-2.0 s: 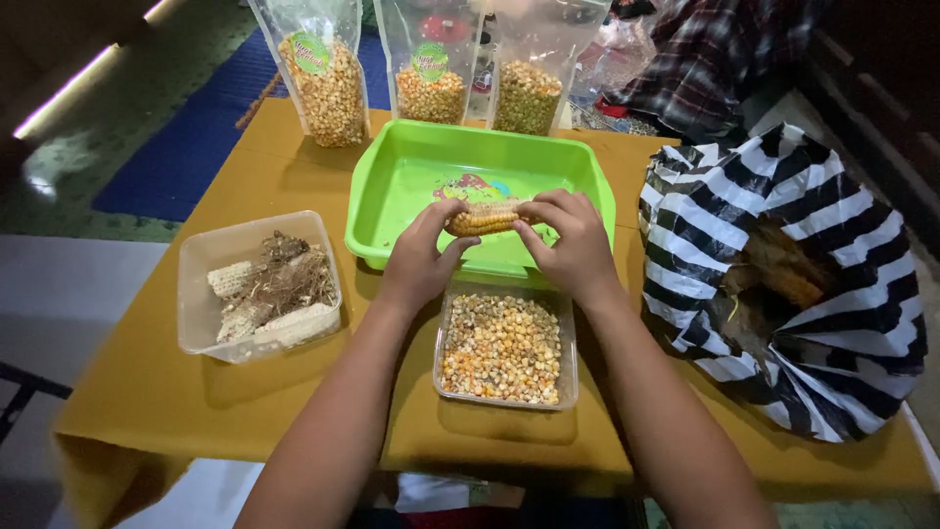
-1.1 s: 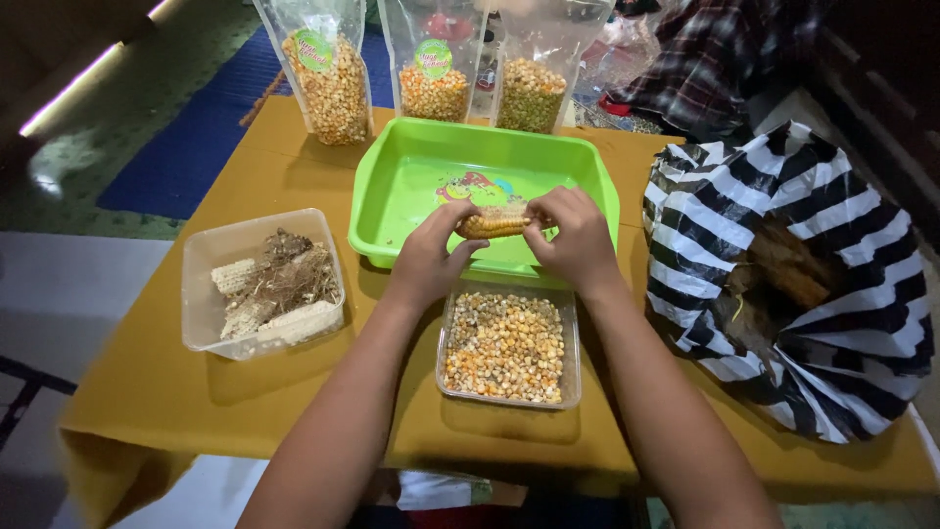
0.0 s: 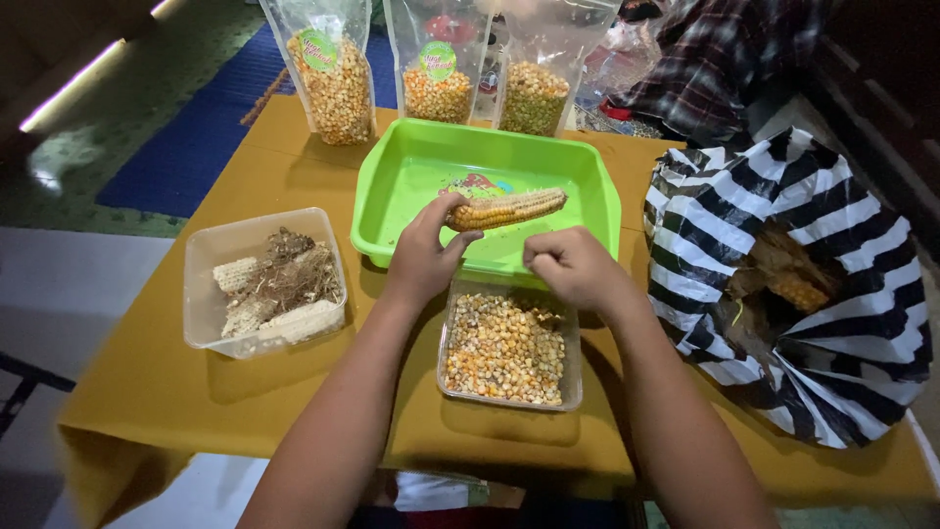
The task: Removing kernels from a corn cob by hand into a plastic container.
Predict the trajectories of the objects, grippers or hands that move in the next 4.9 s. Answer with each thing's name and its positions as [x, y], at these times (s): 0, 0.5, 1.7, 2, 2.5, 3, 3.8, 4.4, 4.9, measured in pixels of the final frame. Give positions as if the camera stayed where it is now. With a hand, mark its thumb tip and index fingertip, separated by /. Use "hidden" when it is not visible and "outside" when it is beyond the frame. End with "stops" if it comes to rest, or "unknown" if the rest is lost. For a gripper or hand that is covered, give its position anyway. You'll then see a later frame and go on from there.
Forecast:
right hand: [542, 260]/[540, 279] [503, 307]/[483, 307] [520, 237]/[512, 228] [526, 221]/[522, 207] [531, 222]/[527, 217] [531, 221]/[530, 217] [552, 217]/[555, 258] [516, 327]/[505, 326] [526, 222]/[519, 199]

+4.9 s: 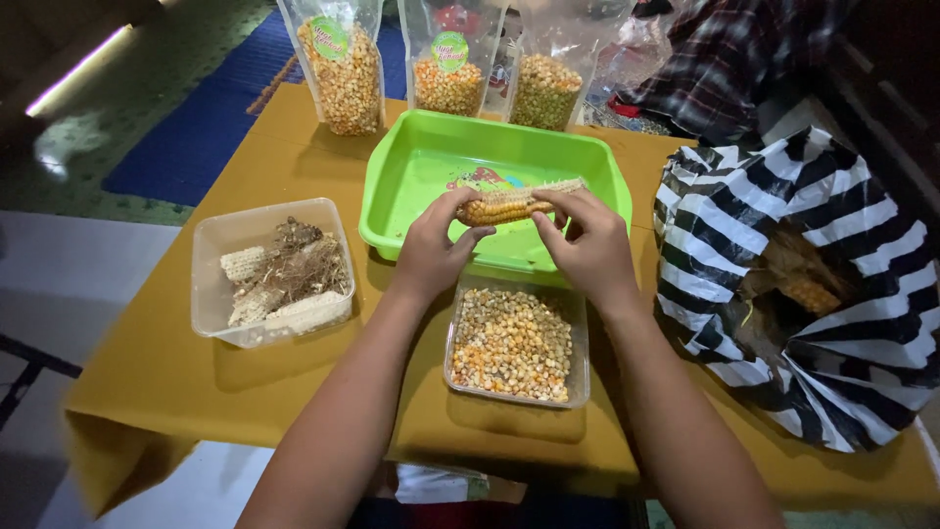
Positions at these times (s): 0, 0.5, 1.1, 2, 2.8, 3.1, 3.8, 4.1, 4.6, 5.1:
left hand: [494, 230]/[480, 194] [495, 234]/[487, 202] [501, 238]/[495, 206] [502, 239]/[498, 207] [499, 235]/[491, 203] [499, 231]/[486, 199] [493, 228]/[478, 193] [496, 229]/[483, 194] [499, 236]/[491, 203] [499, 238]/[494, 206]
right hand: [537, 218]/[531, 195] [534, 217]/[528, 204] [537, 217]/[534, 212] [540, 222]/[538, 215] [549, 215]/[538, 211] [544, 211]/[539, 209] [530, 317]/[516, 310] [526, 230]/[524, 214] [531, 216]/[526, 207] [536, 219]/[533, 210]

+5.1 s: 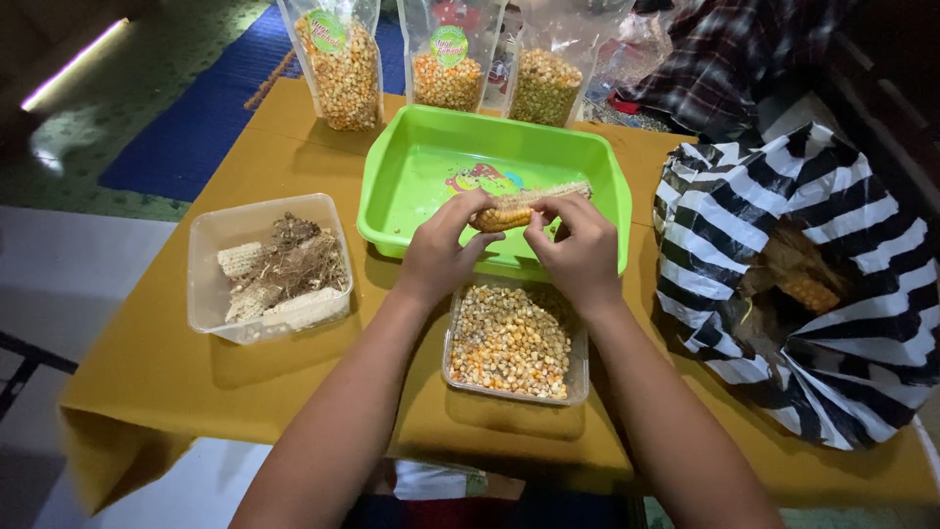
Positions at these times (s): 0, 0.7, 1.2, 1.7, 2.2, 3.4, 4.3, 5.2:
partly shelled corn cob: [529, 207] [531, 208] [531, 209] [531, 209] [530, 208] [516, 193] [529, 203] [536, 203]
left hand: [499, 235]/[493, 202] [501, 234]/[496, 202] [503, 237]/[498, 203] [504, 237]/[498, 205] [501, 236]/[498, 204] [493, 221]/[476, 187] [501, 231]/[494, 199] [512, 234]/[509, 206]
right hand: [535, 216]/[532, 207] [538, 215]/[535, 209] [539, 217]/[537, 211] [541, 215]/[538, 211] [541, 214]/[541, 211] [517, 336]/[503, 318] [531, 214]/[526, 204] [549, 214]/[541, 209]

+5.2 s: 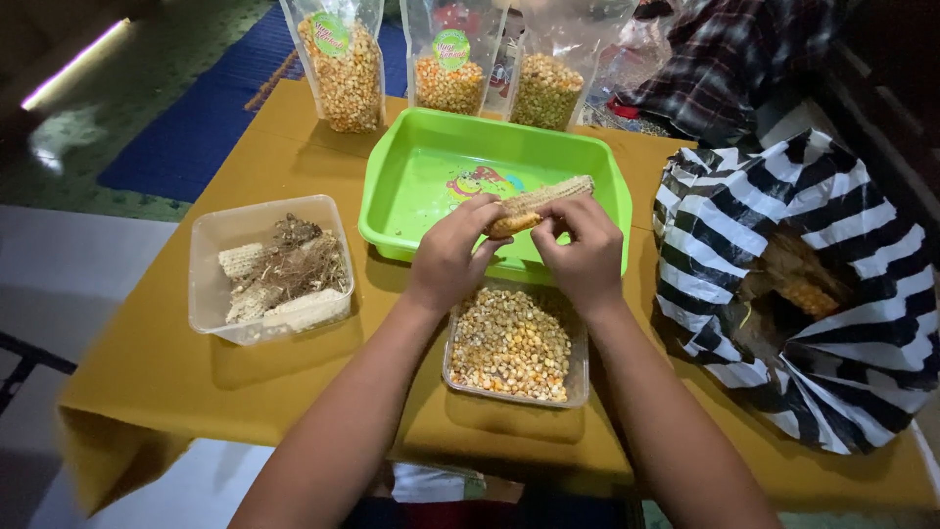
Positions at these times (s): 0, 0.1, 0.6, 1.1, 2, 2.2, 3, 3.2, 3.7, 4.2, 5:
left hand: [512, 237]/[509, 209] [507, 234]/[503, 206] [503, 230]/[491, 200] [499, 224]/[482, 188] [500, 234]/[495, 202] [504, 235]/[499, 206] [507, 239]/[502, 209] [501, 234]/[493, 205] [500, 227]/[487, 193] [498, 225]/[479, 190] [506, 236]/[495, 202]
right hand: [550, 217]/[541, 212] [544, 222]/[535, 211] [560, 213]/[554, 231] [500, 293]/[499, 280] [529, 217]/[526, 211] [532, 220]/[525, 213] [540, 220]/[529, 214] [528, 222]/[521, 211] [548, 213]/[555, 238] [506, 301]/[509, 300] [523, 221]/[521, 206]

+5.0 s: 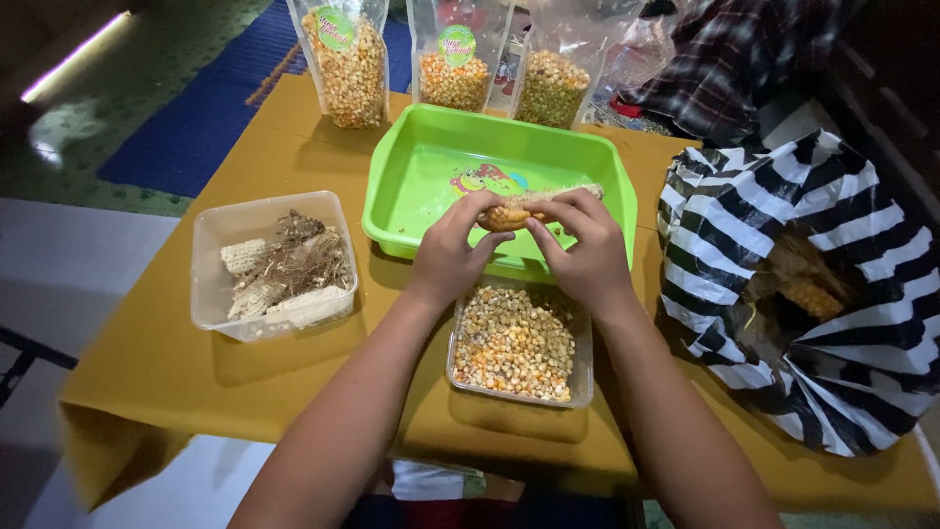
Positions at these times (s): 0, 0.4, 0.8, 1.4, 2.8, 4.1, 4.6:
right hand: [530, 219]/[528, 204] [535, 220]/[530, 214] [537, 220]/[531, 215] [538, 221]/[529, 215] [514, 289]/[512, 290] [531, 220]/[528, 215] [535, 222]/[530, 218]

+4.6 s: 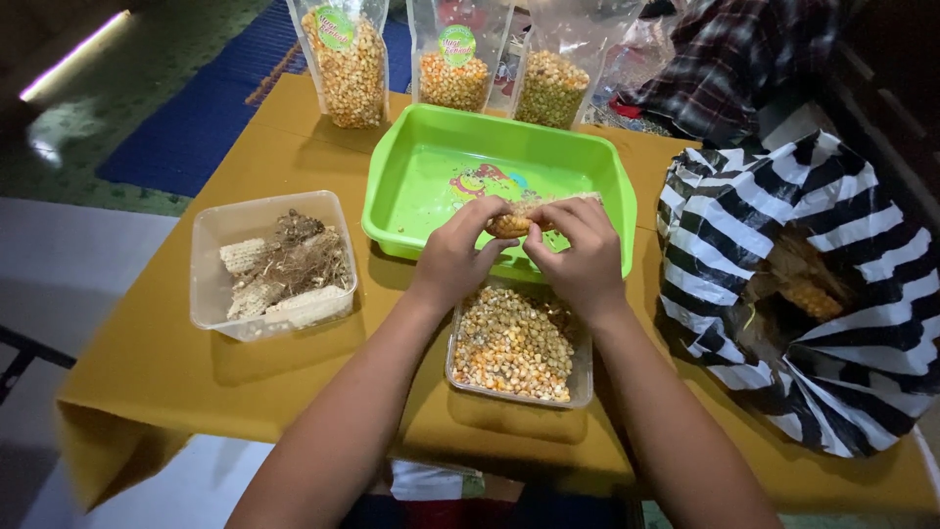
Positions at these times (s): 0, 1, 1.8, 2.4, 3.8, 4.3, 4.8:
partly shelled corn cob: [542, 215] [537, 206] [528, 198] [529, 198] [540, 216] stops
left hand: [512, 241]/[510, 210] [510, 234]/[501, 202] [503, 224]/[492, 191] [504, 227]/[493, 193] [515, 241]/[511, 210] stops
right hand: [535, 222]/[530, 218] [567, 225]/[561, 236] [501, 272]/[498, 271] [493, 311]/[494, 301] [530, 223]/[521, 217] [532, 223]/[521, 218] [543, 224]/[533, 226]

